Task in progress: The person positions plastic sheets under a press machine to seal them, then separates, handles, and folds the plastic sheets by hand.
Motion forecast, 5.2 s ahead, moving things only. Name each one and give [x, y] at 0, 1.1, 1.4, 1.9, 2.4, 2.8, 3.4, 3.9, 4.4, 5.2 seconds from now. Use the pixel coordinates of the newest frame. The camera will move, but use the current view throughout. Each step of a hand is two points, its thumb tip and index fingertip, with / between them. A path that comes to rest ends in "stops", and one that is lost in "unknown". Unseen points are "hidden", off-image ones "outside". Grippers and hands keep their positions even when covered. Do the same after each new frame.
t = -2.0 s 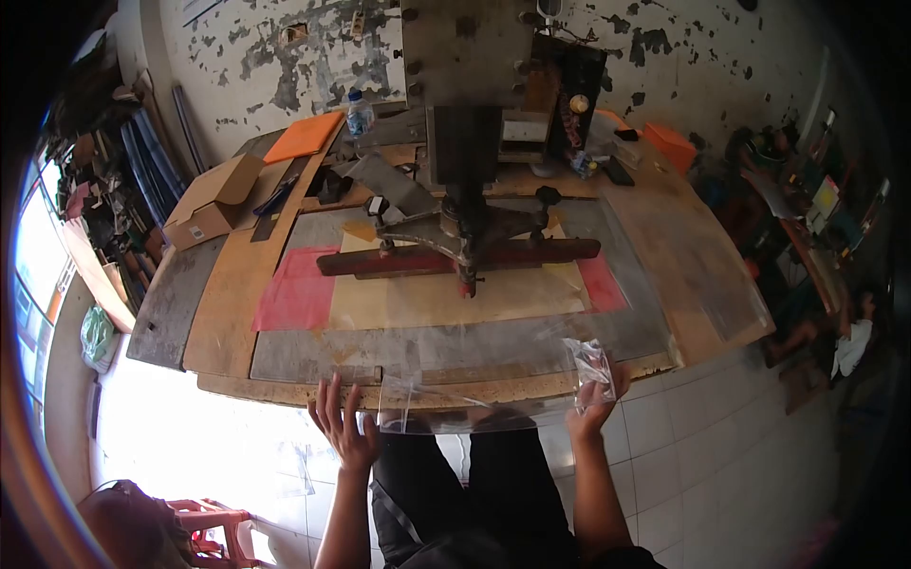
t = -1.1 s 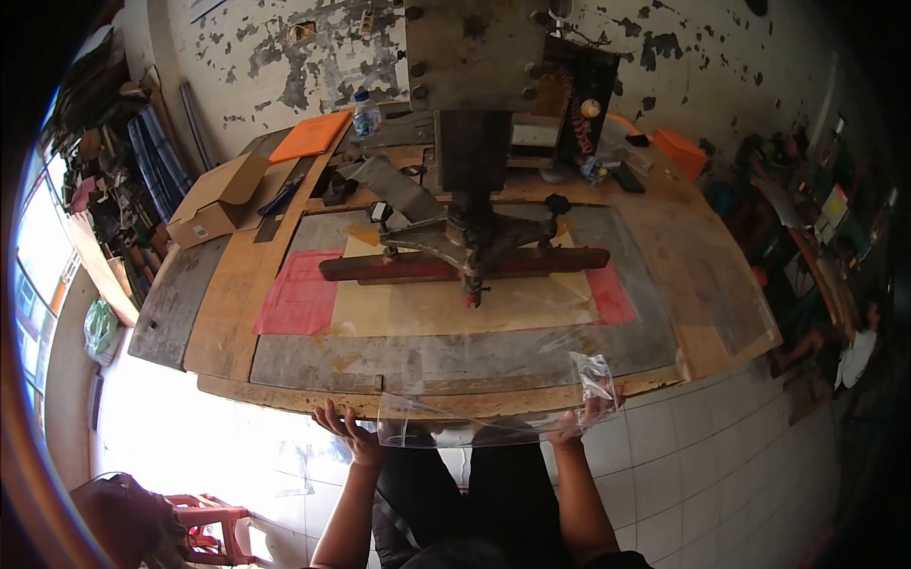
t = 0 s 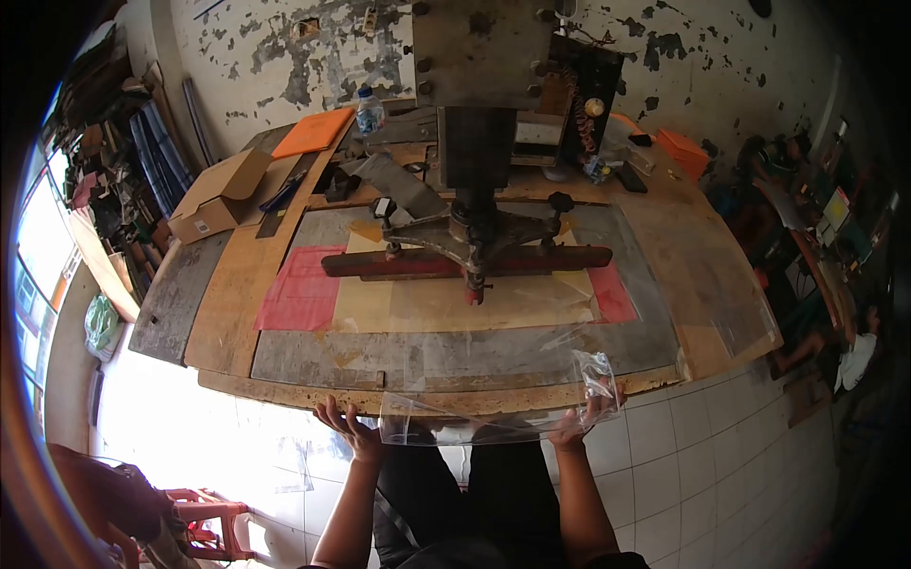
clear plastic bag: [500, 374] [500, 374] [500, 374] [498, 400] [501, 409] [502, 414] [499, 413] [499, 422] [498, 448] [481, 457]
left hand: [392, 415]/[346, 403] [383, 410]/[357, 401] [385, 410]/[357, 400] [338, 417]/[328, 395] [397, 361]/[397, 347] [392, 353]/[388, 334] [374, 350]/[382, 348] [398, 363]/[369, 332] [416, 432]/[404, 422] [475, 466]/[480, 461]
right hand: [568, 412]/[591, 386] [642, 381]/[644, 355] [595, 303]/[590, 293] [589, 341]/[598, 307] [604, 351]/[610, 326] [600, 352]/[604, 331] [601, 349]/[602, 333] [589, 351]/[597, 332] [575, 372]/[580, 366] [548, 455]/[557, 432]

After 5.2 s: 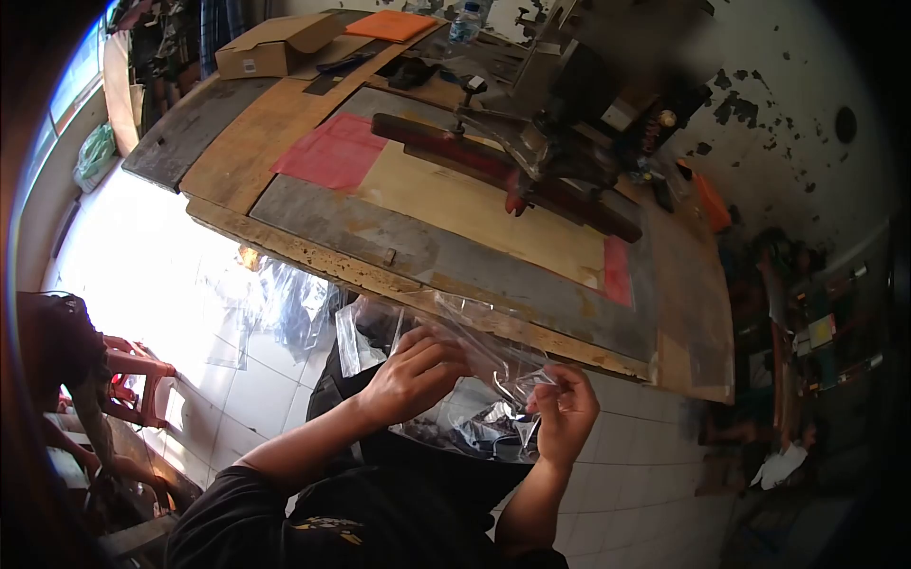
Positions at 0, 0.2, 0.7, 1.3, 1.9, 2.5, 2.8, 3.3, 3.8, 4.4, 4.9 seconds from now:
clear plastic bag: [458, 373] [456, 372] [457, 370] [448, 365] [447, 370] [445, 375] [453, 402] [448, 415] [451, 432] [458, 423] [507, 388]
left hand: [456, 377]/[468, 370] [442, 365]/[455, 357] [477, 387]/[483, 364] [495, 382]/[492, 370] [454, 359]/[456, 348] [471, 356]/[474, 337] [492, 377]/[495, 362] [494, 383]/[497, 367] [504, 381]/[517, 349] [510, 376]/[507, 367] [451, 303]/[454, 297]
right hand: [536, 386]/[547, 368] [536, 385]/[545, 372] [551, 387]/[558, 371] [483, 429]/[545, 354] [476, 443]/[551, 360] [489, 464]/[559, 365] [487, 405]/[517, 347] [491, 396]/[515, 363] [516, 385]/[535, 371] [535, 372]/[544, 362] [649, 314]/[640, 311]

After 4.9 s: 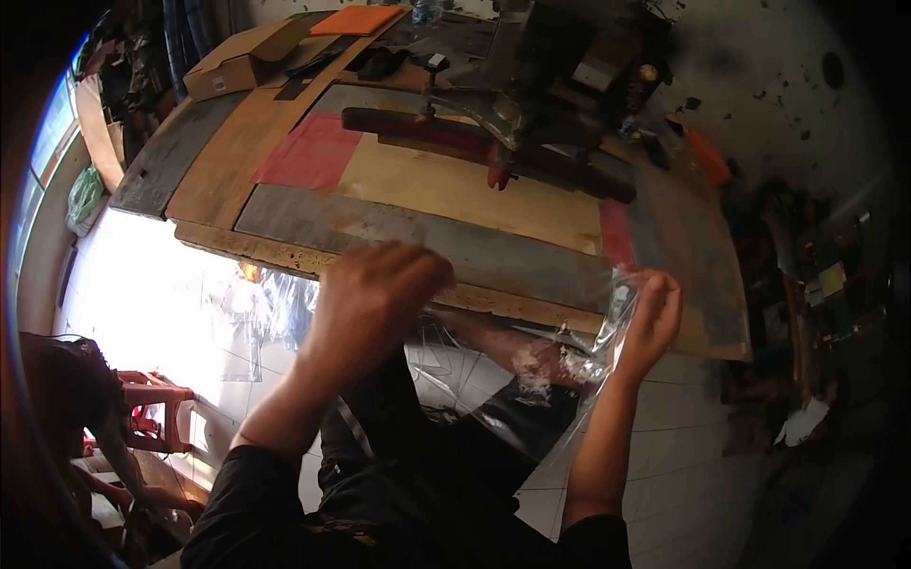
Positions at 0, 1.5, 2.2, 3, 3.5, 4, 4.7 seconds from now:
clear plastic bag: [510, 370] [489, 324] [489, 326] [483, 324] stops
left hand: [436, 289]/[437, 282] [406, 270]/[411, 241] [417, 279]/[415, 242] [407, 255]/[411, 231] [407, 252]/[409, 232] [401, 247]/[401, 222] [395, 241]/[397, 238]
right hand: [650, 277]/[640, 274] [604, 270]/[591, 275] [608, 272]/[594, 276] [606, 272]/[592, 276] [605, 275]/[593, 278] [603, 281]/[593, 281] [590, 292]/[586, 289]

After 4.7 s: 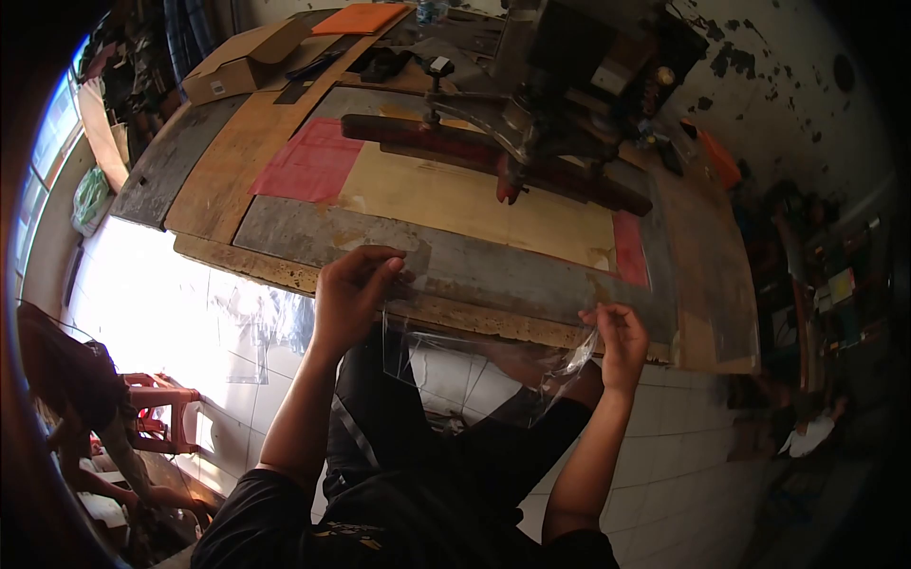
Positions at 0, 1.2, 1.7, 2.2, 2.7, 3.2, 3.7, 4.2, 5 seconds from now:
left hand: [397, 262]/[400, 257] [393, 258]/[394, 256] [394, 258]/[394, 256] [396, 259]/[393, 256] [394, 260]/[395, 258] [385, 308]/[388, 305] [387, 326]/[384, 317] [380, 276]/[378, 272] [391, 245]/[394, 244]
right hand: [602, 314]/[598, 310] [590, 326]/[601, 308] [607, 304]/[607, 306] [610, 303]/[610, 299] [605, 312]/[603, 296] [606, 349]/[608, 342] [591, 355]/[596, 346] [633, 327]/[635, 318] [650, 295]/[647, 292]

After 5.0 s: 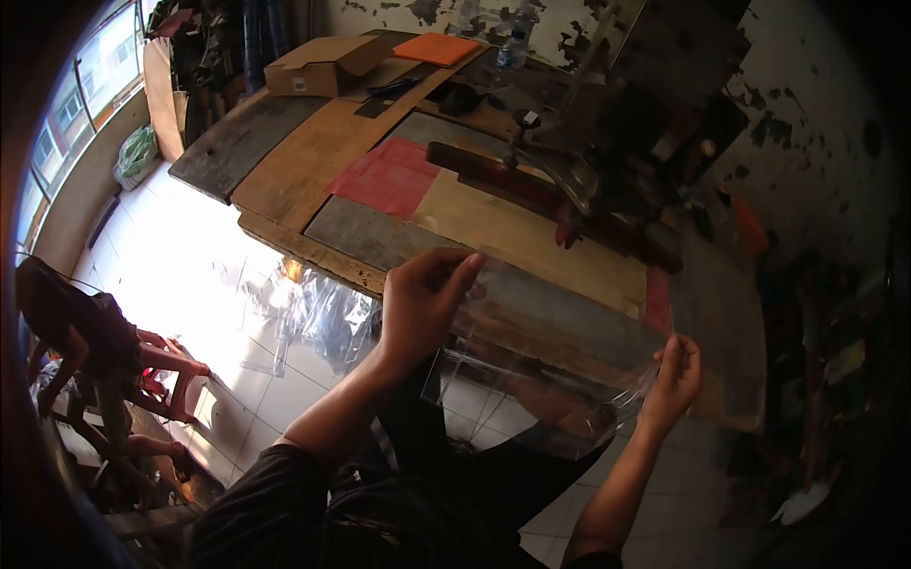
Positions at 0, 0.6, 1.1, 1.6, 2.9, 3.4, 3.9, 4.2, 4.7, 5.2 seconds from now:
clear plastic bag: [544, 364] [544, 359] [537, 346] [536, 317] [538, 317] [538, 317] [538, 316] [540, 317] [536, 313] [550, 308]
left hand: [478, 261]/[476, 262] [478, 267]/[481, 269] [475, 241]/[470, 247] [485, 217]/[485, 212] [492, 210]/[489, 211] [489, 209]/[491, 205] [490, 211]/[487, 213] [490, 210]/[488, 211] [490, 210]/[489, 208] [430, 262]/[434, 244]
right hand: [674, 339]/[670, 337] [673, 338]/[669, 337] [655, 310]/[652, 312] [616, 273]/[621, 272] [623, 273]/[621, 263] [624, 271]/[622, 263] [624, 269]/[624, 263] [623, 271]/[623, 265] [624, 274]/[624, 265] [647, 332]/[647, 319]

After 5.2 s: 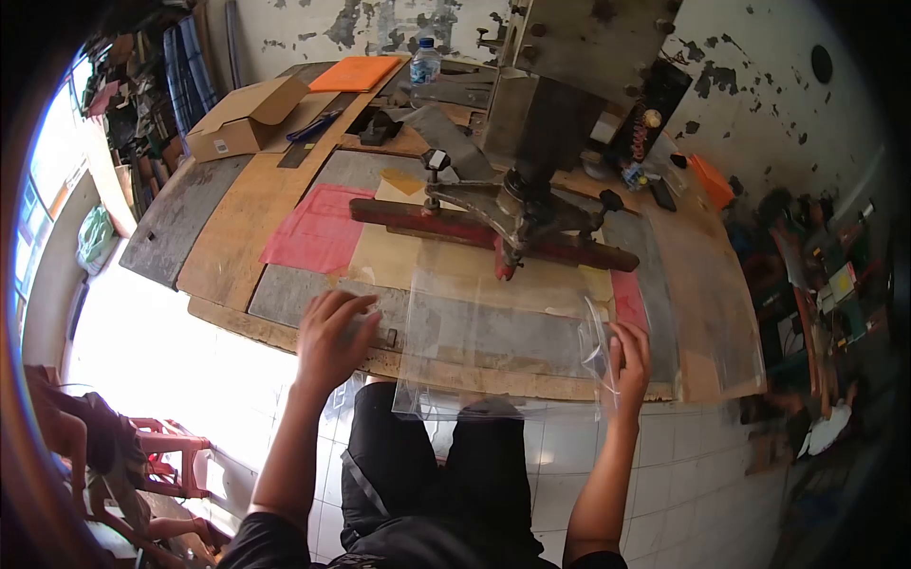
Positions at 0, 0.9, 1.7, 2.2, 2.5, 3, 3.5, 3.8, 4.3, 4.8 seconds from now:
clear plastic bag: [505, 336] [505, 336] [505, 336] [505, 336] [505, 336] [505, 336] [505, 336] [505, 336] [497, 338] [552, 405]
left hand: [370, 323]/[370, 302] [346, 359]/[316, 345] [346, 356]/[316, 345] [346, 356]/[317, 345] [346, 356]/[317, 346] [344, 355]/[318, 345] [341, 359]/[317, 347] [343, 358]/[317, 347] [338, 362]/[317, 348] [395, 381]/[371, 327]
right hand: [617, 339]/[615, 325] [595, 410]/[611, 372] [597, 408]/[609, 375] [597, 408]/[611, 374] [597, 407]/[611, 374] [599, 408]/[611, 375] [602, 402]/[617, 375] [651, 394]/[631, 369] [589, 366]/[593, 370] [656, 433]/[662, 429]

